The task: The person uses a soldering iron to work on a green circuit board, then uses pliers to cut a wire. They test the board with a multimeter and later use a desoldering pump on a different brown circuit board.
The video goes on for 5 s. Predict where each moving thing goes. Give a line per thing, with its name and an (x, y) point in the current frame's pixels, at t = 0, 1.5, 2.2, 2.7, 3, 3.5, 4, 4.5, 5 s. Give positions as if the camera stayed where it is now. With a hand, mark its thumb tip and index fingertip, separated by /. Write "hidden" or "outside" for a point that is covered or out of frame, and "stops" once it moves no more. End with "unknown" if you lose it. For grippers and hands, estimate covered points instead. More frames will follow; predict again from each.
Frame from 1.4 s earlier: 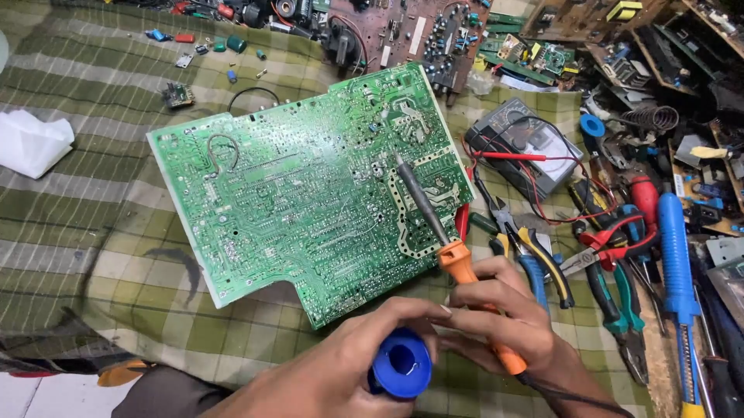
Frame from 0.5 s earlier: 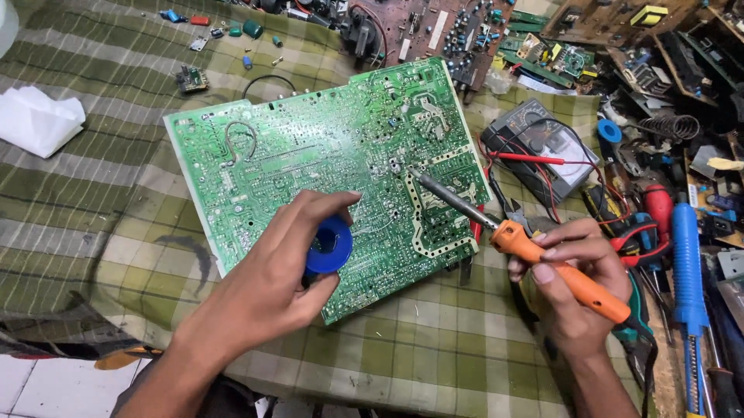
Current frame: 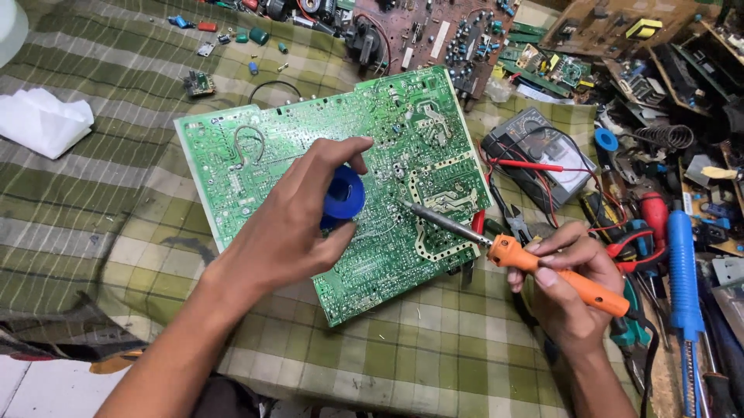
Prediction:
blue spool of solder wire: (341, 195) (348, 212) (103, 157) (114, 183) stops
left hand: (355, 219)/(367, 151) (358, 228)/(374, 167) (130, 175)/(81, 119) (146, 160)/(77, 126) (356, 224)/(337, 201) (362, 229)/(363, 219) (368, 222)/(369, 212) stops
right hand: (546, 273)/(553, 270) (536, 277)/(543, 276) (530, 281)/(536, 280) (535, 279)/(541, 278) (537, 277)/(542, 275) (538, 278)/(544, 274) (537, 276)/(543, 275) (538, 279)/(547, 279) (538, 278)/(549, 280)

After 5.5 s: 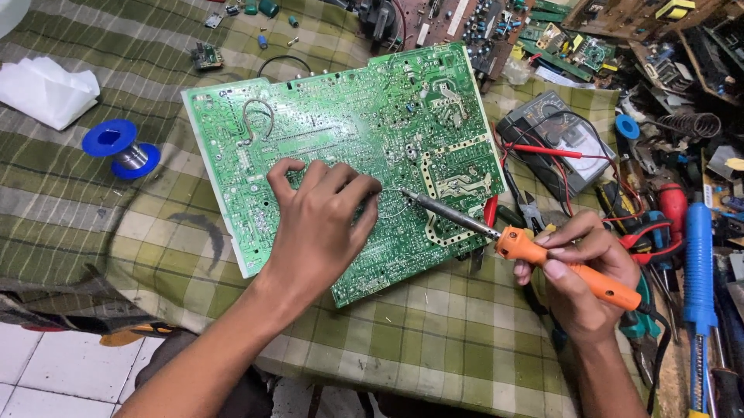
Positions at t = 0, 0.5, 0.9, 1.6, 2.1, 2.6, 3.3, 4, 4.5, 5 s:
orange soldering iron: (522, 246) (522, 246) (521, 246) (549, 240) (574, 230) (574, 230) (576, 230) (575, 230) (587, 227) (705, 202)
left hand: (378, 202)/(380, 192) (379, 202)/(379, 193) (379, 202)/(379, 193) (378, 203)/(379, 195) (380, 203)/(380, 195) (380, 203)/(381, 193) (379, 205)/(380, 195) (379, 205)/(381, 194) (379, 210)/(379, 197) (385, 225)/(380, 211)
right hand: (551, 266)/(564, 265) (553, 265)/(564, 265) (551, 264)/(561, 267) (580, 263)/(588, 262) (609, 249)/(616, 250) (610, 248)/(617, 251) (609, 249)/(619, 251) (610, 249)/(620, 251) (621, 245)/(631, 247) outside/(742, 223)

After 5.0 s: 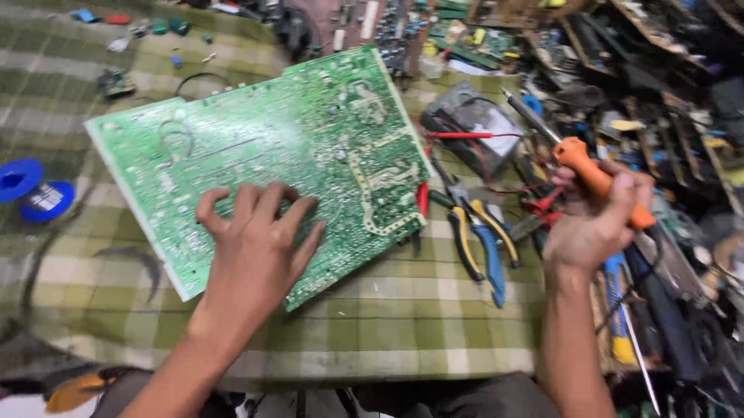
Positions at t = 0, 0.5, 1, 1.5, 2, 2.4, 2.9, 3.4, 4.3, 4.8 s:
orange soldering iron: (577, 160) (640, 134) (649, 116) (608, 101) stops
yellow and black cutting pliers: (474, 225) (474, 225) (474, 225) (474, 225) (474, 225) (474, 225) (469, 212) (462, 217) (375, 255) (377, 253)
left hand: (320, 223)/(312, 211) (321, 246)/(313, 209) (317, 239)/(310, 209) (319, 230)/(308, 204) (315, 233)/(314, 219) (309, 232)/(313, 226) (302, 220)/(279, 171) (314, 224)/(276, 172) (313, 224)/(283, 189) (310, 224)/(274, 187)
right hand: (627, 178)/(610, 174) (677, 129)/(671, 136) (688, 106)/(686, 117) (629, 87)/(634, 93) (465, 172)/(465, 165) (453, 194)/(458, 176) (459, 244)/(485, 206) (435, 238)/(433, 212) (369, 275)/(377, 228) (365, 280)/(364, 267)

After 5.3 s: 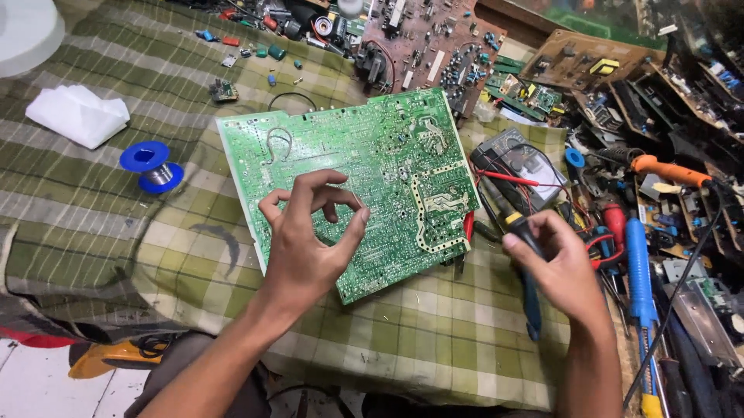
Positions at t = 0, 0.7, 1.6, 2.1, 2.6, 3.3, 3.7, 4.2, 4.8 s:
yellow and black cutting pliers: (517, 230) (498, 244) (515, 255) stops
red multimeter probe: (509, 178) (509, 178) (509, 178) (573, 158) outside outside outside (582, 175) (437, 216)
black multimeter probe: (503, 188) (503, 188) (503, 188) (503, 188) (518, 177) (550, 144) (423, 132) (346, 223) (342, 235)
left hand: (370, 216)/(346, 183) (355, 234)/(360, 210) (401, 246)/(401, 231) (417, 248)/(414, 227) (512, 221)/(550, 179) (569, 164)/(572, 160) (492, 159)/(494, 161) (359, 237)/(358, 223) (347, 236)/(363, 219)
right hand: (507, 241)/(521, 239) (469, 259)/(475, 242) (527, 234)/(525, 213) (593, 184)/(597, 174) outside outside (731, 241)/outside (626, 190)/(601, 167) (421, 216)/(423, 210)

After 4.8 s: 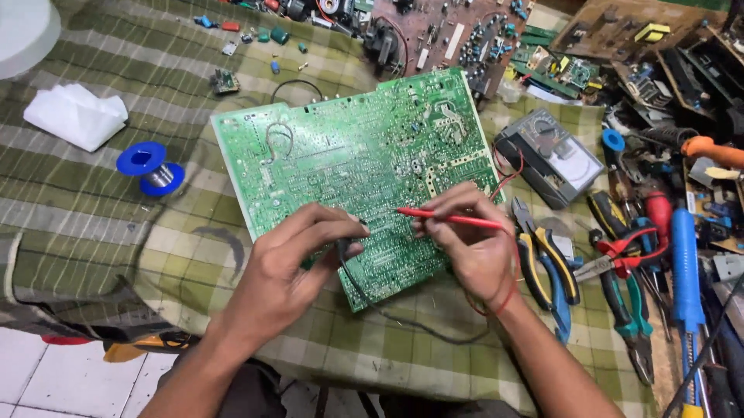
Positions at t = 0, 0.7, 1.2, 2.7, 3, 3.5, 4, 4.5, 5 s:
red multimeter probe: (451, 218) (415, 233) (413, 237) (416, 236) (418, 236) (418, 237) (418, 236) (419, 233) (422, 232)
black multimeter probe: (346, 242) (340, 241) (341, 237) (366, 239) (369, 240) (368, 240) (370, 240) (370, 234) (374, 234)
left hand: (348, 250)/(365, 233) (350, 249)/(358, 229) (350, 250)/(358, 226) (344, 242)/(345, 221) (347, 246)/(346, 221) (346, 245)/(348, 222) (347, 243)/(348, 222) (346, 241)/(343, 221) (350, 237)/(350, 220)
right hand: (431, 224)/(434, 217) (399, 237)/(404, 232) (398, 241)/(404, 235) (397, 234)/(408, 232) (396, 232)/(407, 228) (395, 233)/(408, 232) (398, 232)/(409, 230) (402, 230)/(414, 229) (404, 227)/(415, 227)

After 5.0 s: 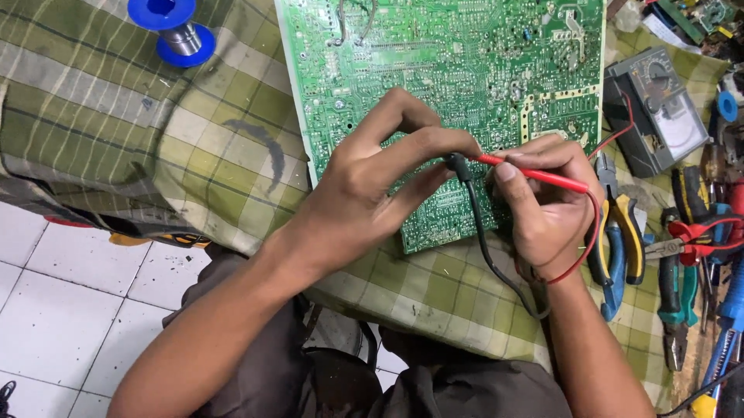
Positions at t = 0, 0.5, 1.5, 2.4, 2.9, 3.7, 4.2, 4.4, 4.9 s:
red multimeter probe: (535, 174) (537, 168) (547, 169) (558, 169) (553, 171) (546, 173) (537, 175) stops
black multimeter probe: (459, 165) (449, 167) (457, 173) (456, 182) (460, 179) (460, 173) (457, 164) (452, 161) (458, 167)
left hand: (451, 165)/(470, 141) (451, 165)/(474, 140) (457, 169)/(480, 149) (459, 174)/(481, 158) (463, 174)/(483, 157) (459, 169)/(481, 153) (458, 168)/(475, 147) (455, 164)/(468, 144) (460, 172)/(477, 152)
right hand: (506, 163)/(518, 167) (513, 160)/(530, 164) (524, 156)/(537, 164) (538, 156)/(551, 164) (530, 158)/(544, 165) (521, 167)/(536, 169) (515, 167)/(530, 170) (511, 169)/(523, 170) (506, 170)/(522, 175)

